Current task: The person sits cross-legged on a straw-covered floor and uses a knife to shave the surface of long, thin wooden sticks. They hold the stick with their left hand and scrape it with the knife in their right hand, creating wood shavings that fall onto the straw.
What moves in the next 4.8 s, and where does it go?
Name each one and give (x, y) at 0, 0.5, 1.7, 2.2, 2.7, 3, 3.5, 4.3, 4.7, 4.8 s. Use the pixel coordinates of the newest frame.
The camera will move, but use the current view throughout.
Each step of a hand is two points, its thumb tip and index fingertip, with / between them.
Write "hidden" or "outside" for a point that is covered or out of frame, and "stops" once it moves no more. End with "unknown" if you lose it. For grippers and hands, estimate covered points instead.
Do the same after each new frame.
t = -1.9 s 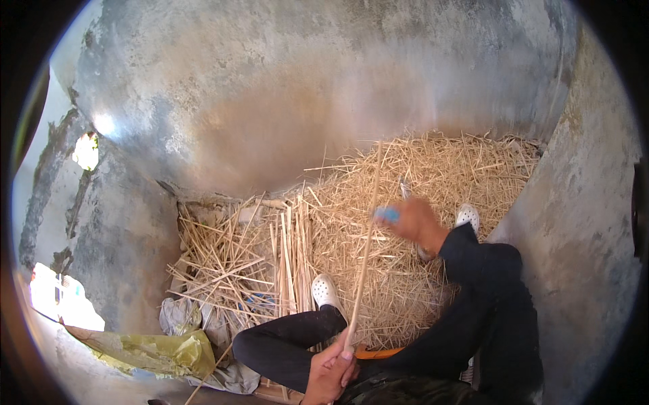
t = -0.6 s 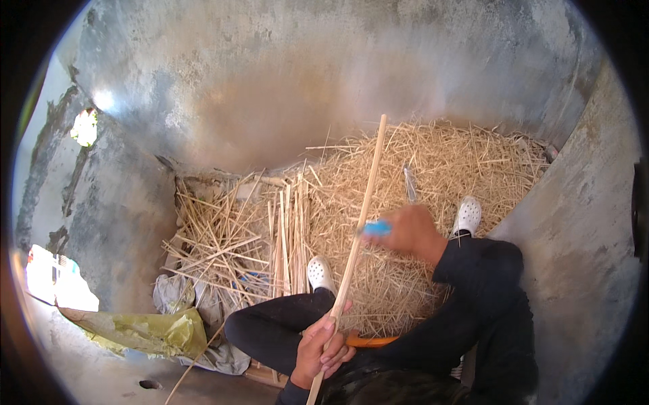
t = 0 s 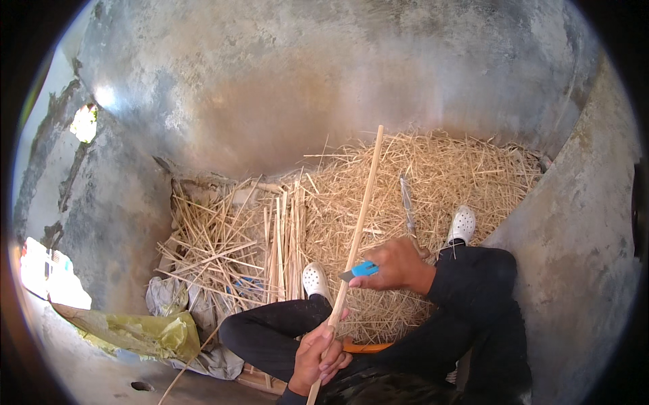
long thin wooden stick: (352, 257) (359, 267) (346, 260) (346, 259) (340, 268) (347, 268) (355, 263) (366, 226) (359, 234) (359, 235)
blue utility knife: (363, 269) (388, 197) (361, 266) (365, 250) (361, 242) (379, 208) (395, 178) (384, 210) (377, 215) (377, 216)
left hand: (330, 329)/(346, 310) (337, 338)/(351, 321) (326, 321)/(342, 322) (328, 321)/(344, 320) (324, 315)/(342, 318) (329, 322)/(344, 326) (333, 328)/(349, 330) (350, 281)/(363, 280) (349, 294)/(360, 290) (347, 295)/(358, 291)
right hand: (354, 285)/(379, 267) (374, 206)/(399, 212) (355, 267)/(381, 254) (354, 258)/(384, 243) (350, 259)/(380, 242) (367, 214)/(392, 219) (383, 187)/(406, 184) (372, 224)/(397, 219) (366, 229)/(393, 221) (366, 231)/(393, 220)

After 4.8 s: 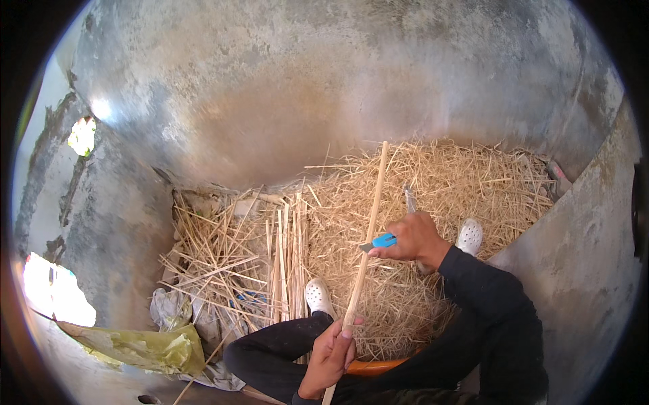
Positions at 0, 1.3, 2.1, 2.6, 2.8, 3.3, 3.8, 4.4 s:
long thin wooden stick: (363, 265) (373, 260) (369, 256) (377, 258) (386, 259) (361, 248) (363, 253) (376, 256)
blue utility knife: (383, 241) (390, 246) (381, 263) (414, 198) (432, 167) (429, 188) (386, 244) (390, 246)
left hand: (349, 328)/(362, 322) (349, 310)/(360, 323) (337, 332)/(349, 346) (343, 340)/(354, 356) (347, 352)/(356, 360) (332, 328)/(344, 341) (338, 332)/(346, 348) (353, 336)/(361, 352)
right hand: (371, 258)/(400, 244) (378, 264)/(410, 249) (372, 285)/(403, 257) (401, 213)/(430, 208) (417, 178)/(443, 183) (417, 189)/(437, 207) (376, 264)/(406, 251) (384, 253)/(410, 247)

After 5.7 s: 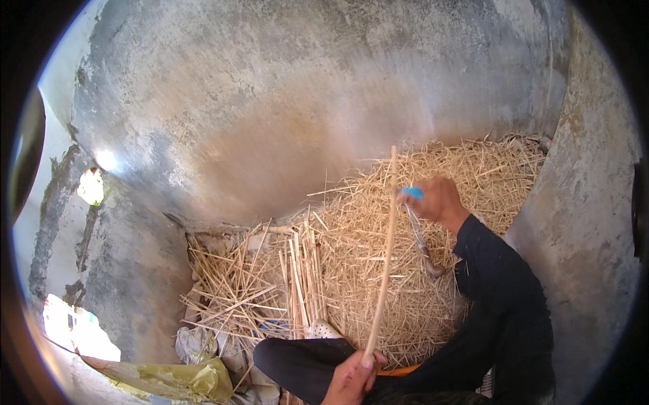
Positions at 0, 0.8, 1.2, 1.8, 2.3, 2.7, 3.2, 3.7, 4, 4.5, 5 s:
long thin wooden stick: (386, 269) (371, 267) (362, 276) (361, 281) (359, 281) (361, 286) (360, 288) (385, 290) (422, 277) (348, 273) (360, 274)
blue utility knife: (411, 192) (396, 211) (387, 234) (383, 232) (373, 278) (375, 268) (380, 246) (418, 171) (454, 162) (371, 270) (378, 254)
left hand: (374, 359)/(381, 374) (356, 343)/(360, 325) (356, 317)/(362, 298) (357, 328)/(358, 306) (357, 329)/(356, 308) (359, 333)/(356, 311) (358, 338)/(356, 315) (374, 347)/(375, 323) (374, 365)/(389, 369) (342, 333)/(346, 310) (352, 329)/(361, 310)
right hand: (400, 202)/(427, 202) (374, 223)/(392, 232) (373, 245)/(390, 248) (370, 244)/(398, 239) (367, 291)/(395, 277) (364, 283)/(395, 270) (371, 258)/(401, 252) (406, 176)/(433, 183) (442, 155)/(460, 177) (361, 288)/(389, 269) (367, 262)/(400, 249)

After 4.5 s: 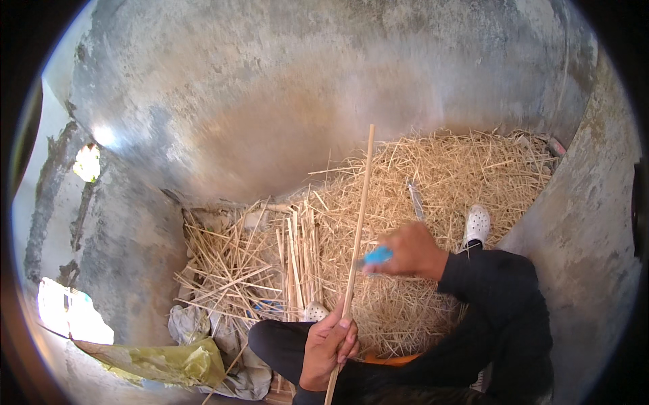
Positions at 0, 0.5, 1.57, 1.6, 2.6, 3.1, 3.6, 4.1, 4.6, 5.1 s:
long thin wooden stick: (355, 257) (367, 259) (372, 250) (370, 251) (354, 245) (368, 254) (371, 259) (371, 255) (366, 267) (365, 268)
blue utility knife: (377, 255) (386, 238) (383, 263) (383, 262) (397, 228) (380, 264) (399, 210) (388, 251) (389, 245) (383, 257)
left hand: (345, 320)/(349, 296) (355, 317)/(365, 297) (354, 313)/(368, 290) (352, 313)/(367, 290) (335, 308)/(350, 285) (353, 312)/(365, 293) (349, 322)/(365, 303) (351, 316)/(364, 300) (352, 328)/(357, 310) (353, 324)/(357, 305)
right hand: (366, 274)/(395, 255) (374, 246)/(407, 235) (376, 271)/(405, 252) (373, 281)/(403, 259) (380, 250)/(408, 240) (372, 283)/(398, 259) (384, 224)/(408, 218) (378, 267)/(408, 246) (379, 255)/(408, 246) (373, 276)/(404, 253)

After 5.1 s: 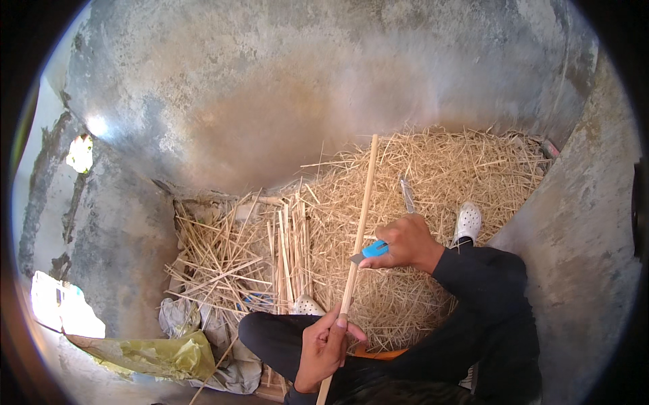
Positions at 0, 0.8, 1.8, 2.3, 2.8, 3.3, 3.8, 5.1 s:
long thin wooden stick: (355, 261) (350, 265) (363, 267) (359, 265) (363, 245) (381, 253) (350, 257) (349, 254)
blue utility knife: (373, 250) (381, 219) (393, 200) (454, 160) (388, 214) (404, 183) (384, 230) (366, 254)
left hand: (343, 317)/(348, 298) (338, 316)/(345, 296) (349, 322)/(355, 303) (343, 324)/(347, 307) (347, 310)/(355, 292) (363, 329)/(377, 330) (336, 314)/(339, 294) (336, 315)/(339, 291)
right hand: (363, 269)/(395, 247) (370, 235)/(396, 218) (382, 210)/(410, 204) (439, 153)/(459, 176) (375, 227)/(404, 222) (393, 191)/(420, 198) (374, 244)/(401, 236) (359, 261)/(390, 250)

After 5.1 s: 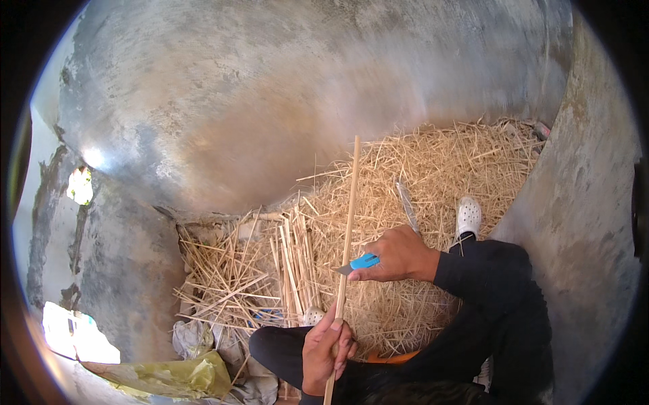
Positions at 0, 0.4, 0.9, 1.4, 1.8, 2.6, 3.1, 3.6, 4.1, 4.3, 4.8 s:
long thin wooden stick: (346, 263) (355, 268) (362, 270) (385, 268) (351, 263) (356, 274) (351, 269) (349, 275) (384, 276) (340, 262) (349, 267)
blue utility knife: (363, 262) (369, 246) (378, 221) (447, 146) (367, 263) (377, 215) (375, 240) (370, 238) (448, 140) (394, 198) (367, 250)
left hand: (338, 324)/(339, 300) (351, 327)/(350, 301) (361, 336)/(357, 307) (366, 356)/(369, 330) (347, 323)/(344, 300) (361, 342)/(349, 313) (356, 335)/(345, 309) (351, 342)/(341, 316) (368, 350)/(360, 324) (342, 330)/(334, 307) (350, 337)/(342, 312)
right hand: (356, 269)/(388, 255) (359, 262)/(384, 247) (367, 236)/(394, 224) (426, 135)/(445, 163) (356, 281)/(383, 262) (363, 227)/(389, 224) (363, 257)/(393, 247) (358, 256)/(387, 244) (429, 136)/(450, 158) (377, 203)/(405, 212) (357, 262)/(389, 246)

